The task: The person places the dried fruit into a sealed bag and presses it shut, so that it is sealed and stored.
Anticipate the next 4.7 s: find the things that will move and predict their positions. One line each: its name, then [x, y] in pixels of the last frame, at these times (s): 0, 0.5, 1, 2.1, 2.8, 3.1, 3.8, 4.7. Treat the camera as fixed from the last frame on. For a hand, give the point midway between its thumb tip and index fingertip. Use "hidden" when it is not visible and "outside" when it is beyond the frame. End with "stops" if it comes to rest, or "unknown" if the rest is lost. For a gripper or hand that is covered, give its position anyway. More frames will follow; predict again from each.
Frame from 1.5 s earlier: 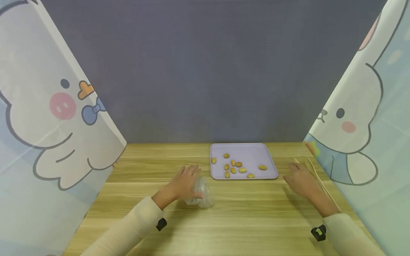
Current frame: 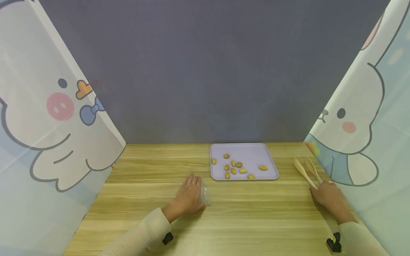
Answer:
clear plastic bag: [204, 195] [204, 193] [205, 188] [207, 182] stops
cream tongs: [317, 184] [316, 184] [312, 178] [292, 177] [291, 180] [292, 180] [291, 180] [289, 178]
left hand: [202, 195] [203, 193] [205, 189] [207, 184] stops
right hand: [325, 193] [325, 190] [316, 179] [293, 178] [292, 182] stops

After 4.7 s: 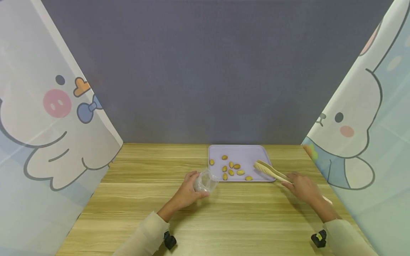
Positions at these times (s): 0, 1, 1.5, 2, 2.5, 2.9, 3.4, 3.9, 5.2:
cream tongs: [287, 180] [271, 176] [262, 176] [251, 178] [245, 180] [241, 179] [251, 177] [259, 177] [266, 179]
right hand: [288, 183] [272, 180] [263, 181] [253, 183] [246, 184] [243, 184] [251, 182] [260, 181] [267, 182]

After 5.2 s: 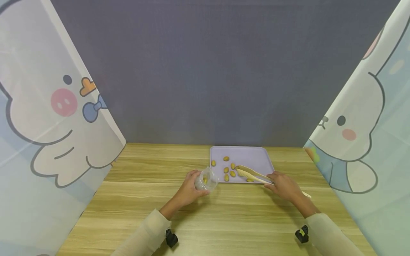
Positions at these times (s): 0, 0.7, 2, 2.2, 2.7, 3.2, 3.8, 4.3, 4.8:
cream tongs: [268, 181] [268, 181] [261, 175] [258, 175] [251, 176] [245, 177] [242, 178] [244, 176] [254, 175]
right hand: [269, 184] [268, 184] [261, 180] [258, 180] [250, 181] [245, 181] [242, 182] [244, 181] [254, 181]

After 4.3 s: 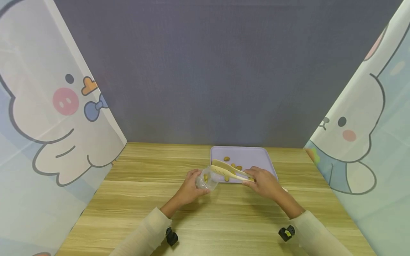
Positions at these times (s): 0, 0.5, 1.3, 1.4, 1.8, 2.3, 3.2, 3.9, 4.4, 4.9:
cream tongs: [244, 176] [254, 175] [268, 180] [269, 180] [273, 183] [275, 186] [276, 186] [273, 182] [269, 180] [262, 179]
right hand: [244, 180] [253, 181] [269, 183] [270, 184] [274, 187] [276, 191] [277, 190] [274, 186] [270, 185] [263, 183]

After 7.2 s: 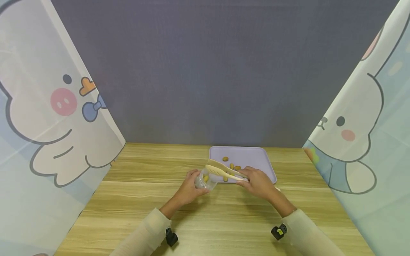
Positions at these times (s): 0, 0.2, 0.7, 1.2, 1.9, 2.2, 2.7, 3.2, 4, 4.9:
cream tongs: [238, 176] [241, 176] [248, 178] [250, 181] [251, 182] [251, 182] [251, 183] [250, 182] [250, 177] [244, 176]
right hand: [237, 181] [239, 181] [247, 182] [250, 186] [250, 187] [250, 186] [251, 187] [250, 186] [249, 182] [243, 181]

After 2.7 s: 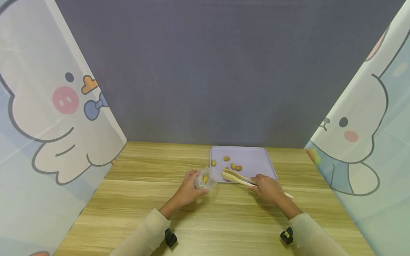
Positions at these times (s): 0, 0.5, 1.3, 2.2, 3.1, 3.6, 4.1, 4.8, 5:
cream tongs: [252, 183] [252, 182] [252, 177] [245, 176] [239, 177] [240, 174] [251, 172] [258, 179] [258, 180]
right hand: [252, 187] [252, 186] [251, 182] [245, 181] [238, 181] [240, 178] [251, 177] [259, 184] [259, 185]

